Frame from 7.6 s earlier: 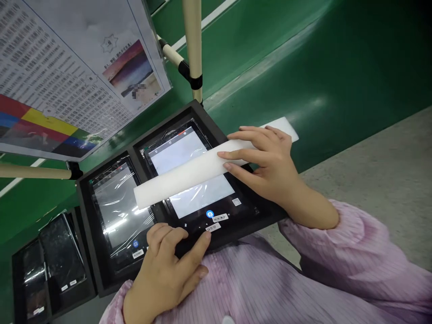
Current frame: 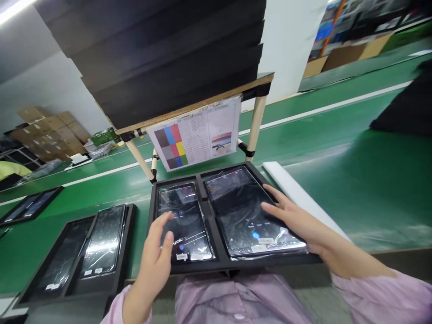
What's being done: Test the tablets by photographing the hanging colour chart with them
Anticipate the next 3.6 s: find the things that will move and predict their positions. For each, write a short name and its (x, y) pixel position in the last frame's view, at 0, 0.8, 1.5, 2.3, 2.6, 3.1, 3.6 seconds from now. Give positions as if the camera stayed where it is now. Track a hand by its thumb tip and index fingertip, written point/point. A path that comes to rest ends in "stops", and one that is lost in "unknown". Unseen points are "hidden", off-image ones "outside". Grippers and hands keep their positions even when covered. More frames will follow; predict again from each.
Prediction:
black tablet: (248, 209) (207, 187) (208, 181) (203, 189) (208, 206) (243, 202) (247, 207)
left hand: (167, 231)/(169, 215) (203, 238)/(168, 214) (205, 235)/(167, 214) (188, 235)/(168, 213) (169, 229)/(164, 212) (201, 216)/(191, 200) (208, 218)/(195, 194)
right hand: (258, 200)/(259, 187) (234, 199)/(223, 190) (235, 199)/(221, 194) (234, 197)/(221, 191) (260, 200)/(242, 166) (300, 168)/(267, 149) (270, 178)/(248, 170)

